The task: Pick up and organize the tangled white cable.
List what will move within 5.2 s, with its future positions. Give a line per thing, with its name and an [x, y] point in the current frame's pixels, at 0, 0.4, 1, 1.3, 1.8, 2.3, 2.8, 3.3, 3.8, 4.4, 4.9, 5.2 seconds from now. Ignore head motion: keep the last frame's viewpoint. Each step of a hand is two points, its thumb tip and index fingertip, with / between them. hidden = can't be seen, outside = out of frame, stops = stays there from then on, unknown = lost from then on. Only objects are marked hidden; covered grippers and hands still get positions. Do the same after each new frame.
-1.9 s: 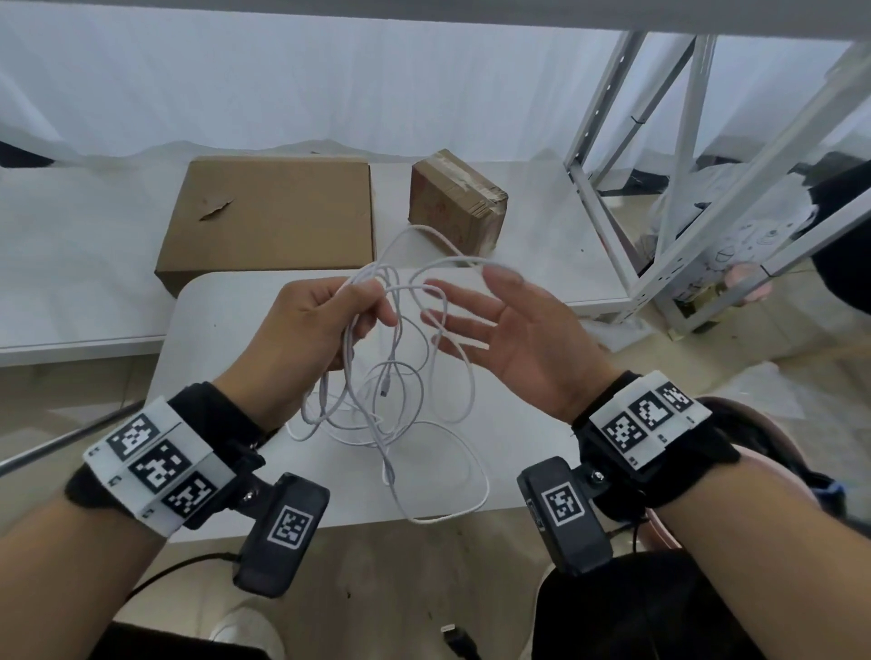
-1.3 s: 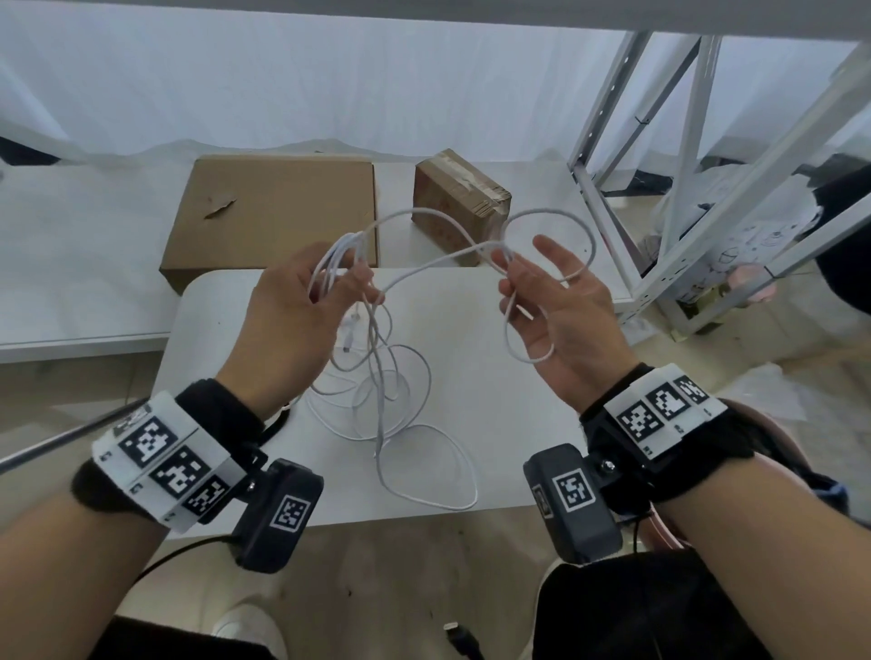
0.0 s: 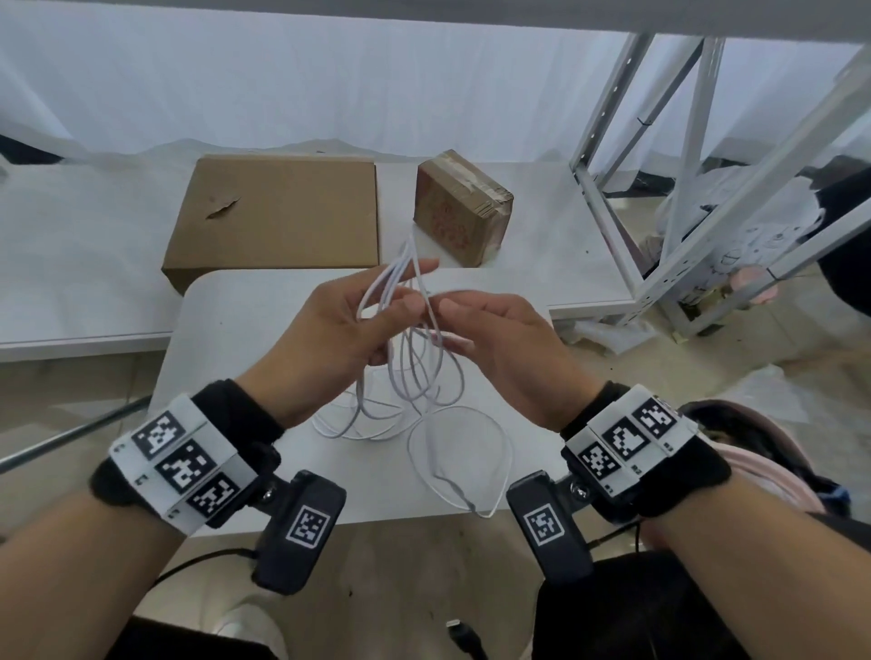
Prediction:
long white cable: [408, 365] [415, 364] [401, 347] [414, 374] [415, 339] [402, 323] [381, 339] [401, 337] [399, 320] [406, 351] [408, 355] [402, 358]
left hand: [420, 296]/[438, 266] [397, 290]/[413, 299] [368, 250]/[392, 253] [403, 285]/[432, 271] [318, 231]/[343, 210] [221, 182]/[236, 140] [308, 204]/[329, 165] [341, 195]/[358, 133] [326, 172]/[344, 102] [373, 252]/[378, 172] [361, 255]/[375, 186] [366, 239]/[408, 207]
right hand: [442, 306]/[411, 302] [467, 288]/[452, 295] [456, 313]/[460, 336] [424, 353]/[428, 311] [495, 276]/[491, 258] [523, 287]/[538, 264] [500, 306]/[508, 277] [489, 395]/[502, 374] [501, 335]/[491, 346] [515, 325]/[496, 326] [540, 387]/[502, 383] [476, 318]/[478, 287]

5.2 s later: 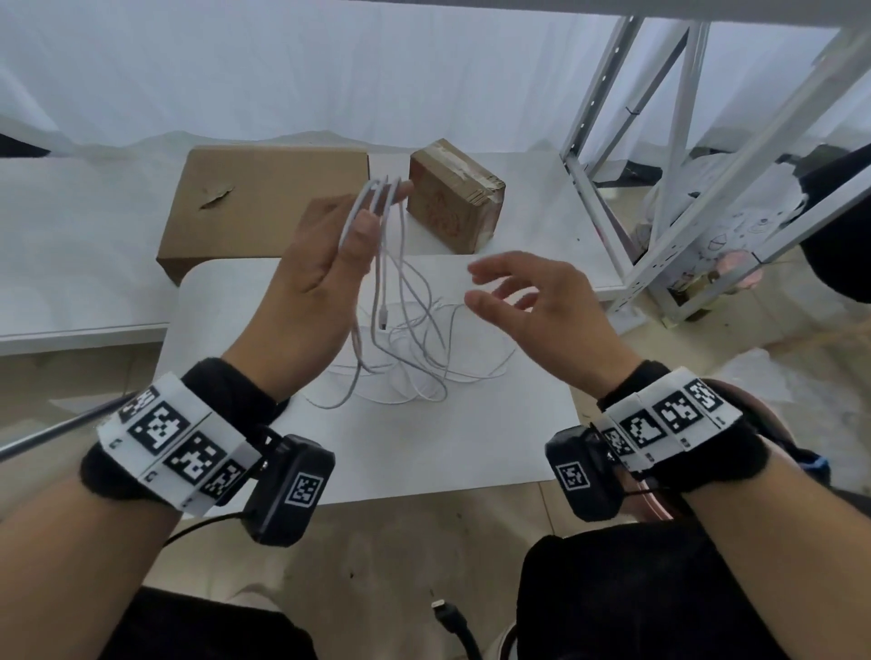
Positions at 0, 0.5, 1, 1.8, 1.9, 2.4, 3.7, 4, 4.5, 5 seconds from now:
long white cable: [401, 327] [418, 319] [419, 317] [414, 326] [413, 328] [427, 332] [416, 334] [436, 320] [443, 338] [436, 329]
left hand: [365, 211]/[405, 180] [376, 218]/[405, 242] [341, 196]/[382, 201] [315, 194]/[364, 222] [312, 204]/[360, 229] [377, 219]/[392, 181] [411, 275]/[411, 284] [372, 258]/[387, 290] [414, 236]/[452, 229] [437, 255]/[456, 244]
right hand: [472, 293]/[472, 264] [465, 239]/[450, 247] [491, 261]/[500, 266] [487, 230]/[477, 236] [509, 219]/[498, 223] [459, 260]/[474, 232] [440, 284]/[427, 305] [549, 217]/[530, 225] [462, 276]/[501, 236] [402, 356]/[418, 352]

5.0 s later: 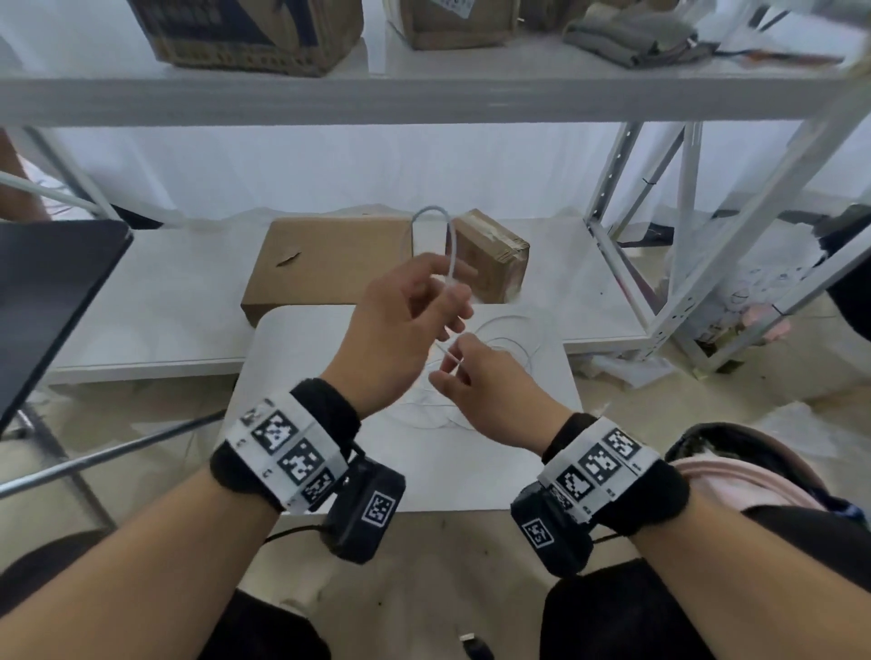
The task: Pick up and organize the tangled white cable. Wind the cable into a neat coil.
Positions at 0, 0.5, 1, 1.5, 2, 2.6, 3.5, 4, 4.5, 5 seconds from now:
long white cable: [456, 347] [426, 392] [455, 364] [463, 372] [448, 384] [465, 384] [412, 331] [408, 340] [427, 348] [428, 338]
left hand: [456, 290]/[469, 283] [426, 308]/[432, 324] [430, 253]/[470, 334] [440, 301]/[487, 333] [424, 311]/[438, 345] [449, 312]/[436, 356] [310, 198]/[322, 218] [244, 193]/[265, 223] [438, 287]/[435, 326] [451, 318]/[437, 336]
right hand: [431, 370]/[444, 369] [412, 364]/[420, 392] [483, 278]/[455, 277] [477, 291]/[449, 282] [444, 306]/[463, 323] [471, 299]/[479, 336] [463, 332]/[461, 339] [477, 338]/[482, 340] [428, 346]/[434, 371] [429, 368]/[432, 360]

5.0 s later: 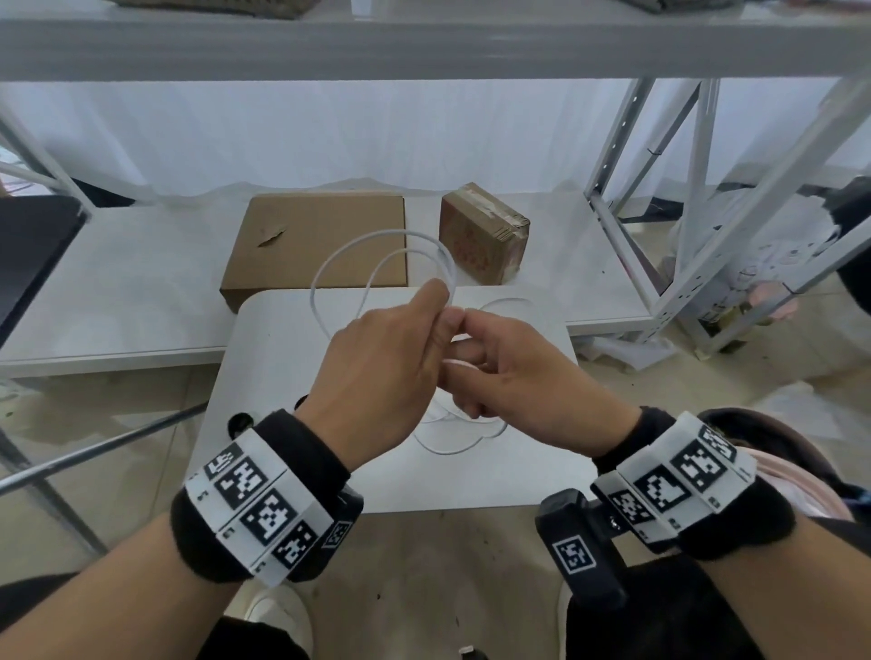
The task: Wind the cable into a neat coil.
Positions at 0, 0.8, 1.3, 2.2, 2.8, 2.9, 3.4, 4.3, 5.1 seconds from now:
long white cable: [429, 333] [462, 362] [479, 333] [458, 349] [460, 360] [460, 359] [468, 340] [464, 397] [438, 310]
left hand: [455, 309]/[439, 331] [428, 281]/[461, 318] [424, 276]/[456, 285] [374, 233]/[423, 236] [389, 245]/[419, 251] [392, 246]/[430, 269] [391, 266]/[428, 306] [442, 336]/[462, 361] [375, 217]/[373, 264]
right hand: [430, 368]/[432, 358] [494, 276]/[488, 321] [555, 236]/[529, 264] [507, 270]/[488, 304] [500, 272]/[470, 296] [498, 270]/[468, 292] [524, 257]/[492, 276] [460, 329]/[470, 335] [498, 287]/[430, 333]

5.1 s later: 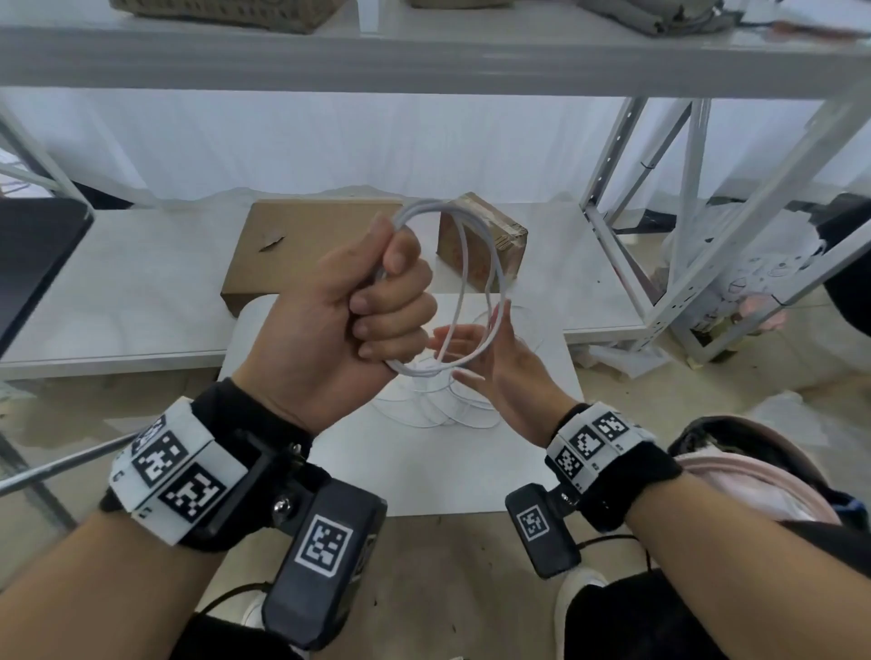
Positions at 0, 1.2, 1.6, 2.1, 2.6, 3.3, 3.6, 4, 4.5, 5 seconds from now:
long white cable: [446, 316] [407, 321] [404, 292] [408, 314] [464, 388] [441, 363] [425, 324] [412, 313] [428, 313] [439, 353]
left hand: [393, 226]/[392, 271] [383, 205]/[404, 253] [462, 296]/[447, 320] [459, 313]/[441, 328] [476, 288]/[456, 363] [394, 231]/[388, 289] [308, 192]/[335, 259] [270, 172]/[313, 239] [289, 179]/[314, 238] [403, 236]/[370, 280]
right hand: [503, 295]/[435, 339] [454, 329]/[460, 326] [415, 368]/[425, 332] [445, 360]/[440, 278] [455, 326]/[455, 265] [479, 278]/[443, 289] [443, 359]/[416, 347] [441, 378]/[452, 420] [535, 202]/[499, 248] [477, 246]/[503, 194]

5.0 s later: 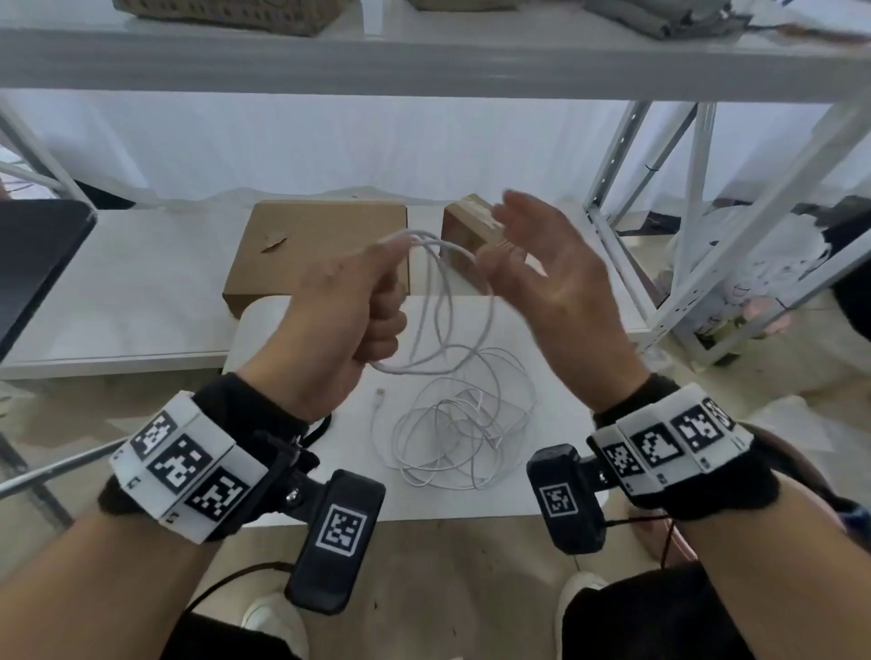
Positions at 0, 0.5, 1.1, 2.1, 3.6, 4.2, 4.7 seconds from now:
long white cable: [442, 361] [458, 353] [467, 340] [469, 375] [478, 352] [468, 366] [477, 348]
left hand: [407, 242]/[373, 288] [405, 236]/[430, 242] [401, 269]/[443, 265] [410, 255]/[438, 304] [425, 284]/[453, 313] [408, 259]/[434, 285] [394, 269]/[437, 306]
right hand: [481, 253]/[507, 199] [523, 221]/[495, 262] [551, 229]/[504, 246] [511, 259]/[481, 290] [541, 241]/[519, 249] [513, 260]/[477, 288] [543, 234]/[523, 279]

